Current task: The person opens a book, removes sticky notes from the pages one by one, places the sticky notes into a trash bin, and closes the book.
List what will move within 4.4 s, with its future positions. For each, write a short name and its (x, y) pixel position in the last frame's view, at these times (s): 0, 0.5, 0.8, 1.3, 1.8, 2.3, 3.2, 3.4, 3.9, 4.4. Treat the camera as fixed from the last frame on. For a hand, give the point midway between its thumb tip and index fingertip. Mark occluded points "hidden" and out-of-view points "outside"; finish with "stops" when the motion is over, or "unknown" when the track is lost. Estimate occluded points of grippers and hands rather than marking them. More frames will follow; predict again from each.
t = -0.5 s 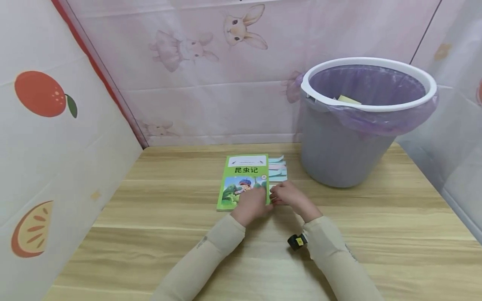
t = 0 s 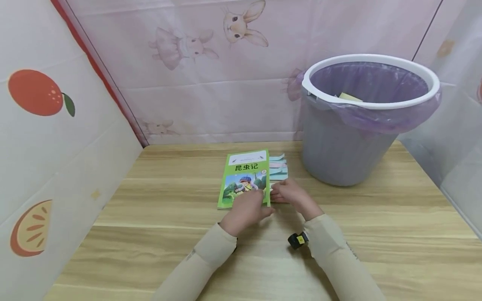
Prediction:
green-covered book: (246, 179) (246, 178) (246, 179) (245, 178) (243, 177) (240, 177) (228, 178) (228, 178) (229, 180) (234, 181)
left hand: (265, 209) (248, 202) (240, 205) (235, 206) (234, 211) (236, 228) (213, 192) (213, 193) (215, 195) (219, 198)
right hand: (268, 188) (269, 186) (267, 173) (266, 167) (256, 180) (226, 190) (218, 212) (230, 213) (238, 214) (246, 216)

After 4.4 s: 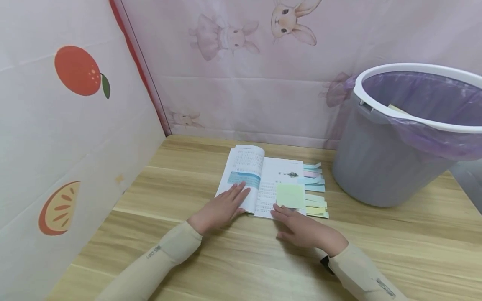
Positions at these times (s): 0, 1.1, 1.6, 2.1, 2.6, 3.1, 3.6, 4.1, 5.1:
green square sticky note: (291, 196) (287, 195) (286, 191) (292, 185) (300, 182) (311, 176) (368, 125) (451, 90) hidden
right hand: (271, 223) (284, 208) (288, 196) (295, 185) (305, 180) (314, 171) (377, 133) (460, 102) (407, 118)

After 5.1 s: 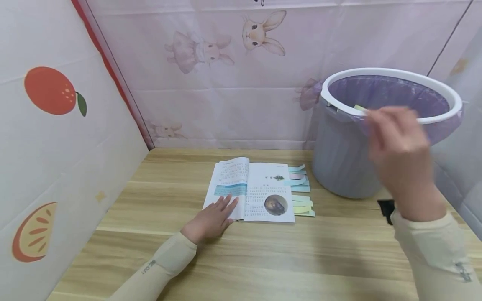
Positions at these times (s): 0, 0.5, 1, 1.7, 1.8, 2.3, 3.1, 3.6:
pale narrow sticky tab: (296, 172) (293, 173) (291, 171) (290, 171) (290, 170) (289, 170) (392, 81) hidden
right hand: (362, 117) (293, 184) (291, 182) (291, 177) (291, 177) (293, 169) (401, 81) (398, 80)

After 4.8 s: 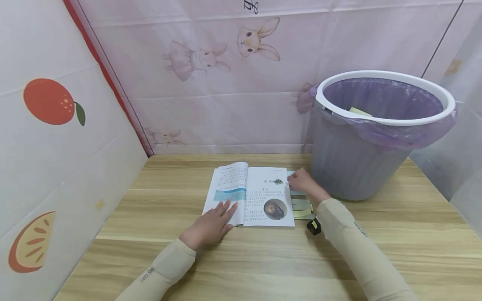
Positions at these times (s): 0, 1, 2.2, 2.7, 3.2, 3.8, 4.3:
left hand: (231, 215) (227, 212) (237, 225) (245, 202) (235, 196) (230, 205) (231, 208)
right hand: (287, 181) (260, 202) (231, 194) unknown

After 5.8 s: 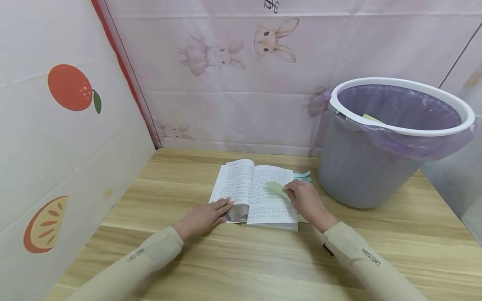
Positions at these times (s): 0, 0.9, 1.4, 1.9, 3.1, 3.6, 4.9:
green square sticky note: (276, 190) (292, 174) (356, 105) (392, 117) hidden hidden hidden
light blue narrow sticky tab: (303, 189) (303, 189) (303, 189) (303, 189) (295, 194) (294, 193) (350, 142)
right hand: (281, 191) (296, 178) (370, 115) (410, 109) (297, 195) (294, 194) (358, 144)

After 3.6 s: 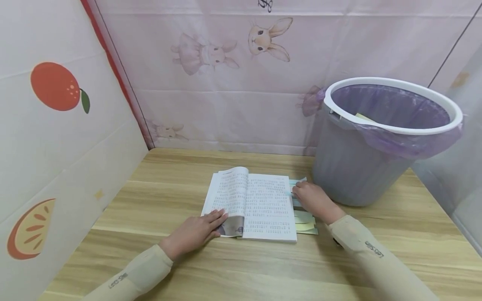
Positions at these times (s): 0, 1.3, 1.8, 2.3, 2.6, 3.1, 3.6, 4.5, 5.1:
light blue narrow sticky tab: (290, 194) (349, 138) (407, 100) hidden hidden hidden hidden hidden hidden
right hand: (290, 195) (357, 140) (417, 101) (379, 124) (299, 203) (294, 216) (295, 224) (286, 203) (246, 208)

